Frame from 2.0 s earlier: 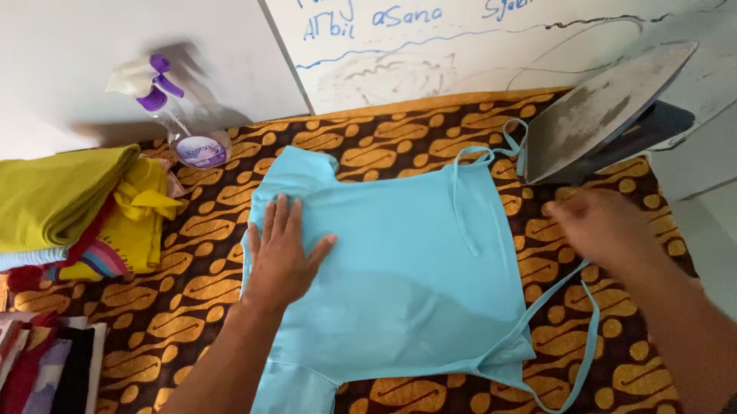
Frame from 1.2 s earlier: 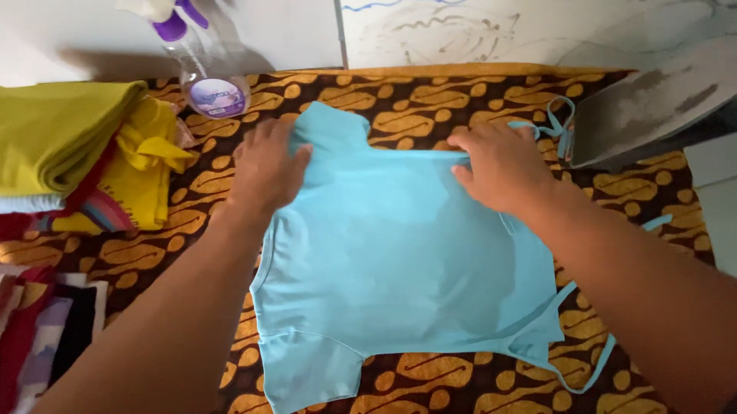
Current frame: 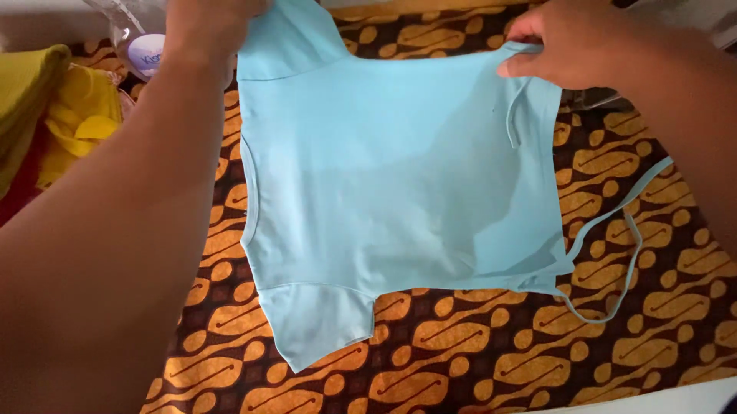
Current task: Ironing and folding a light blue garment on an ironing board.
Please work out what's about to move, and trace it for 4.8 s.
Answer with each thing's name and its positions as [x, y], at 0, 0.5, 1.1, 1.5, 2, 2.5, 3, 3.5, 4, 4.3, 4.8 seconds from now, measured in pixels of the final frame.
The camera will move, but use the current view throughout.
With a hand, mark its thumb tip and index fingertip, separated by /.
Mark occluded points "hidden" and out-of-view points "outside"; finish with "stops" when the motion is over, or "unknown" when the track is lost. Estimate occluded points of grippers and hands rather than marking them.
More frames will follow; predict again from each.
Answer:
light blue shirt with ties: [391, 178] [396, 156] [405, 191] [406, 193] [407, 190] [404, 190] [400, 185] [406, 189] stops
right hand: [504, 71]/[519, 37] [540, 64]/[547, 19] [567, 136]/[552, 125] [553, 184]/[543, 154] [578, 180]/[553, 160] [551, 164]/[549, 136] [501, 169]/[517, 120] [408, 167]/[423, 108] [479, 165]/[518, 106] [454, 143]/[473, 96] [477, 143]/[514, 92]

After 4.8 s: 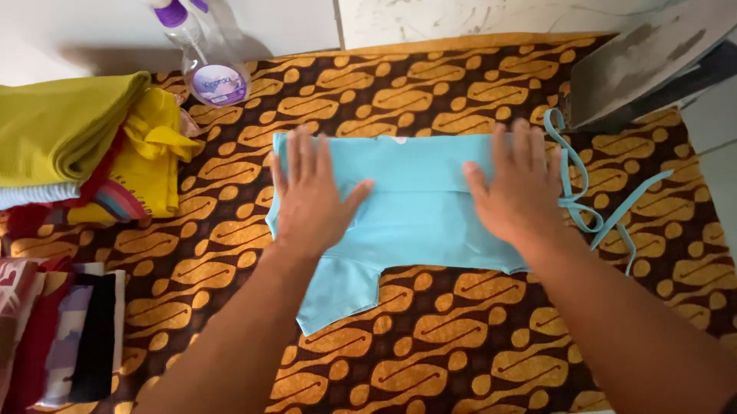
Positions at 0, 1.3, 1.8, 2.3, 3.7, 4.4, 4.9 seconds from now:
dark grey clothes iron: [651, 69] [654, 58] [670, 49] [657, 52] [404, 186] [371, 186] [342, 198]
left hand: [372, 186]/[321, 136] [534, 192]/[516, 140] [537, 198]/[524, 142] [536, 190]/[511, 140] [372, 232]/[332, 183] [360, 271]/[346, 225] [350, 291]/[342, 249]
right hand: [466, 167]/[498, 125] [657, 95]/[696, 64] [667, 67]/[665, 62] [653, 59]/[660, 56] [401, 169]/[421, 142] [370, 168]/[388, 142] [347, 188]/[362, 156]

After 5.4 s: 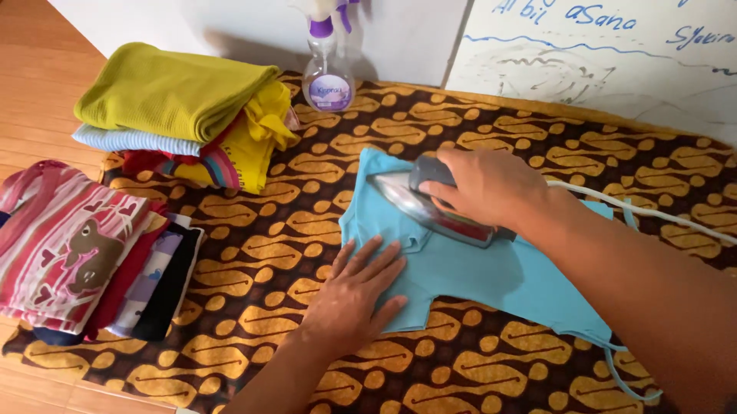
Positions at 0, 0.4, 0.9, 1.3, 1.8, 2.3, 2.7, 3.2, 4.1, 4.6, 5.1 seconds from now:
dark grey clothes iron: [438, 204] [433, 206] [431, 208] [430, 208] [427, 223] [421, 229] [413, 230] [413, 220] [411, 222] [411, 234] [412, 235]
left hand: [402, 301]/[400, 260] [403, 303]/[402, 262] [403, 303]/[402, 261] [403, 302]/[402, 260] [400, 300]/[399, 264] [387, 293]/[387, 270] [380, 296]/[382, 276] [380, 300]/[379, 278] [380, 301]/[374, 271] stops
right hand: [423, 195]/[440, 170] [420, 197]/[435, 173] [420, 196]/[438, 173] [419, 197]/[439, 176] [420, 211]/[439, 189] [415, 223]/[430, 196] [406, 225]/[421, 195] [399, 217]/[418, 193] [399, 213]/[424, 193] [400, 221]/[423, 200] [404, 226]/[425, 206]

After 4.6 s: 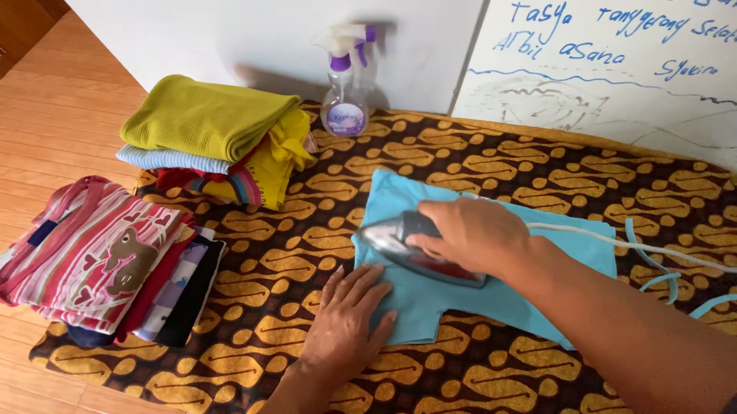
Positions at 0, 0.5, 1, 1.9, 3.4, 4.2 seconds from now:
dark grey clothes iron: [421, 250] [422, 250] [422, 250] [423, 223] [447, 209] [499, 240]
left hand: [392, 315]/[385, 284] [393, 314]/[386, 285] [390, 314]/[386, 286] [384, 299]/[380, 288] [396, 264]/[393, 225] [413, 292]/[409, 252]
right hand: [411, 237]/[433, 218] [415, 242]/[434, 223] [413, 243]/[434, 222] [412, 216]/[436, 197] [430, 175]/[452, 178] [481, 200]/[500, 204]

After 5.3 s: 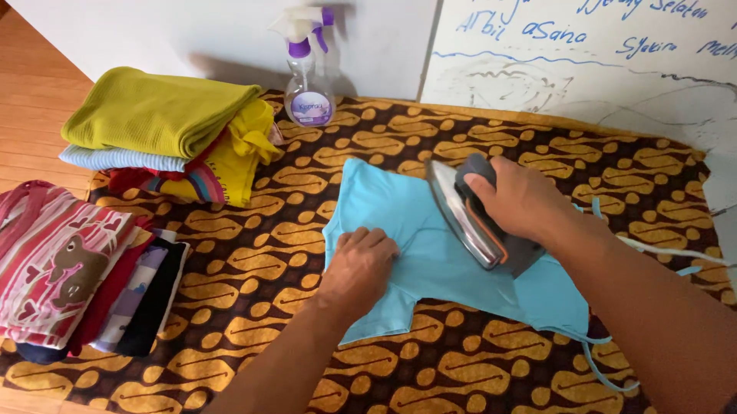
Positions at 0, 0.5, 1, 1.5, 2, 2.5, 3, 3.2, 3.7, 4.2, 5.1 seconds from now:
dark grey clothes iron: [478, 215] [485, 223] [493, 221] [494, 227] [508, 239] [528, 242] [538, 241] [546, 213] [550, 223] [572, 228] [593, 234]
left hand: [387, 260]/[393, 256] [405, 232]/[386, 194] [401, 230]/[368, 189] [430, 227]/[402, 183] [433, 229]/[406, 184] [429, 223]/[403, 181] [450, 220]/[431, 179] [482, 223]/[476, 186] [480, 227]/[479, 191] [485, 234]/[484, 199] [485, 235]/[483, 197]
right hand: [468, 181]/[490, 175] [473, 190]/[499, 188] [482, 191]/[509, 190] [486, 191]/[508, 185] [501, 206]/[524, 196] [528, 195]/[544, 206] [538, 194]/[541, 217] [547, 167]/[548, 194] [553, 176]/[564, 199] [582, 183]/[585, 209] [609, 188]/[603, 219]

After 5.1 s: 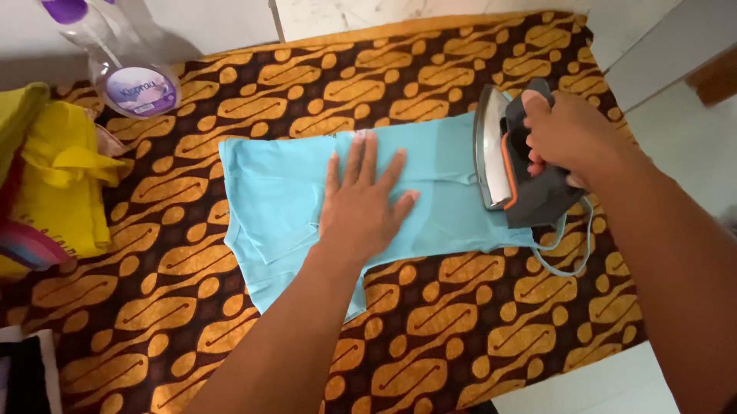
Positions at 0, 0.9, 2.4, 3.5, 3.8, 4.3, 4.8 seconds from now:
dark grey clothes iron: [522, 155] [532, 165] [504, 152] [517, 136] [511, 134] [505, 137] [503, 136]
left hand: [414, 194]/[399, 149] [412, 192]/[397, 148] [414, 198]/[374, 144] [393, 219]/[351, 170] stops
right hand: [527, 99]/[527, 135] [540, 115]/[539, 147] [499, 136]/[518, 114] [508, 123]/[521, 101] [502, 127]/[519, 106] [490, 123]/[519, 107] [488, 122]/[514, 107]

